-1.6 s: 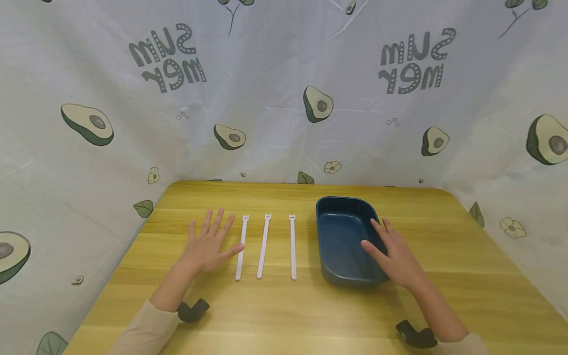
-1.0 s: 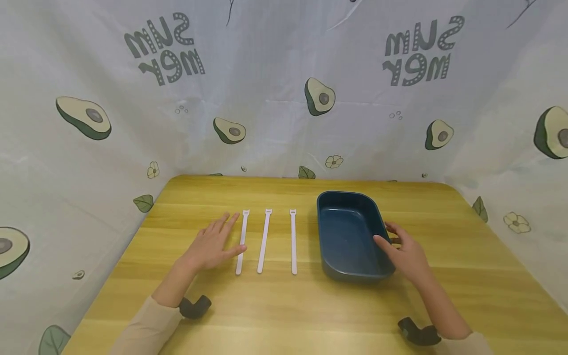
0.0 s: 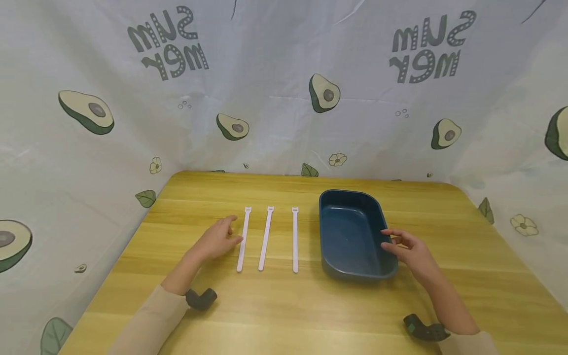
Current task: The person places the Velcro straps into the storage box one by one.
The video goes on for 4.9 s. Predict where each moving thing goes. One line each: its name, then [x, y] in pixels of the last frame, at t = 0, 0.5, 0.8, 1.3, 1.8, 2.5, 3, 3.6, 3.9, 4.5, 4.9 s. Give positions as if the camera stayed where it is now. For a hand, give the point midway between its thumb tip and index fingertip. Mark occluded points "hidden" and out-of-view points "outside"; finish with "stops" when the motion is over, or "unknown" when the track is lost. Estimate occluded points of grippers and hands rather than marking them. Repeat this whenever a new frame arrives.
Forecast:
white Velcro strap: [243, 240] [243, 240] [244, 239] [243, 239] [242, 239] [239, 237] [246, 231] [277, 228] [286, 227] [303, 222] [321, 220]
left hand: [249, 228] [254, 228] [255, 229] [253, 231] [253, 234] [252, 232] [257, 225] [287, 220] [297, 220] [314, 215] [332, 211]

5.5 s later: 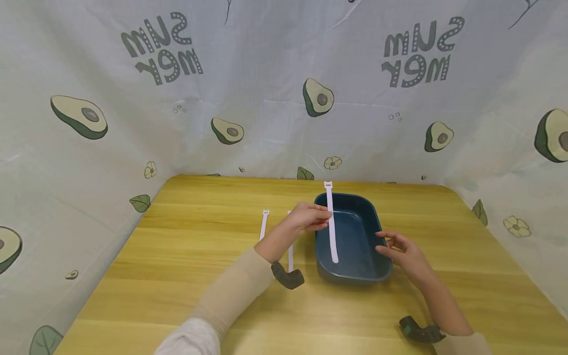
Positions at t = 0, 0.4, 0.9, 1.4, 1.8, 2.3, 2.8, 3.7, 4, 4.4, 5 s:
white Velcro strap: [331, 222] [343, 221] [353, 227] [362, 238] [361, 241] [363, 243] [362, 245] [359, 246] stops
left hand: [343, 213] [356, 214] [366, 220] [374, 232] [371, 236] [373, 239] [371, 241] [367, 242] [367, 239] [374, 235] [367, 224]

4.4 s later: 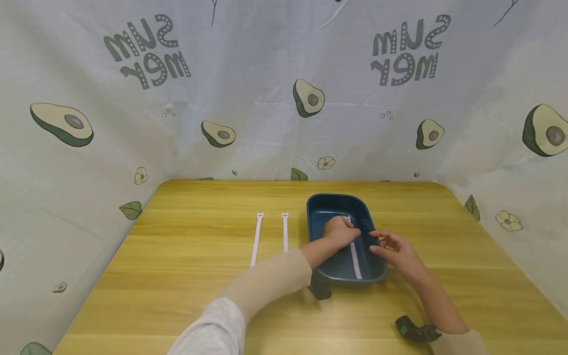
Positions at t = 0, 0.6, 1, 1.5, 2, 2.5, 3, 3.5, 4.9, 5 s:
left hand: [368, 235] [361, 223] [349, 218] [337, 221] [314, 221] [295, 224] [276, 224] [263, 232] stops

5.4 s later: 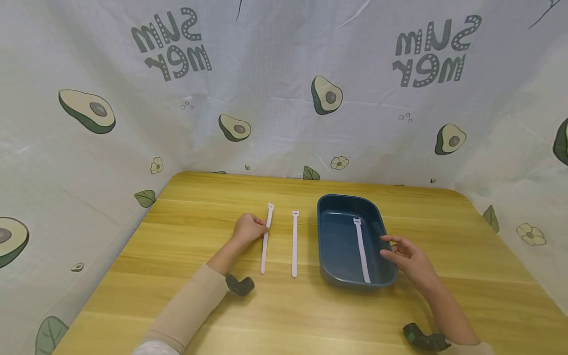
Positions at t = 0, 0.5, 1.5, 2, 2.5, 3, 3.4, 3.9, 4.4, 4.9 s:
white Velcro strap: [265, 239] [273, 237] [298, 234] [314, 232] [322, 234] [333, 236] [341, 235] [351, 234] [357, 238] [357, 243]
left hand: [277, 231] [285, 228] [311, 222] [326, 222] [335, 224] [346, 226] [353, 224] [362, 224] [369, 228] [369, 235]

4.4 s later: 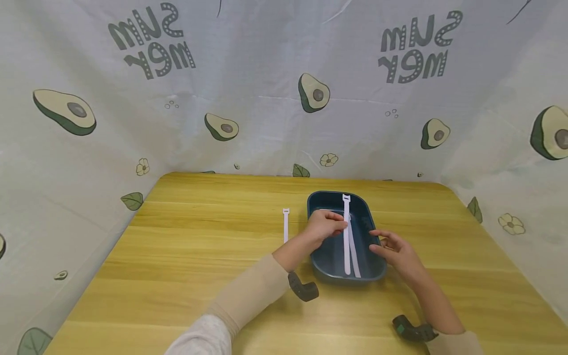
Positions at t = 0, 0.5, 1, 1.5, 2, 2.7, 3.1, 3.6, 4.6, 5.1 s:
white Velcro strap: [346, 235] [346, 239] [343, 242] stops
left hand: [358, 225] [358, 231] [354, 236] [351, 240] [348, 238] unknown

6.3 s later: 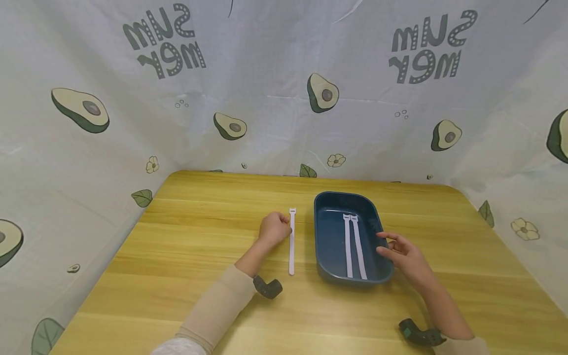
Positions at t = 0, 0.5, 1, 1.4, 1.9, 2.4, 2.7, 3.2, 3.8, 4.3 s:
white Velcro strap: [292, 242] [293, 242] [293, 241] [291, 240] [292, 237] [298, 231] [302, 229] [314, 228] [326, 229] [335, 228]
left hand: [300, 228] [299, 237] [301, 237] [302, 235] [303, 231] [308, 223] [313, 221] [327, 220] [338, 221] [346, 220]

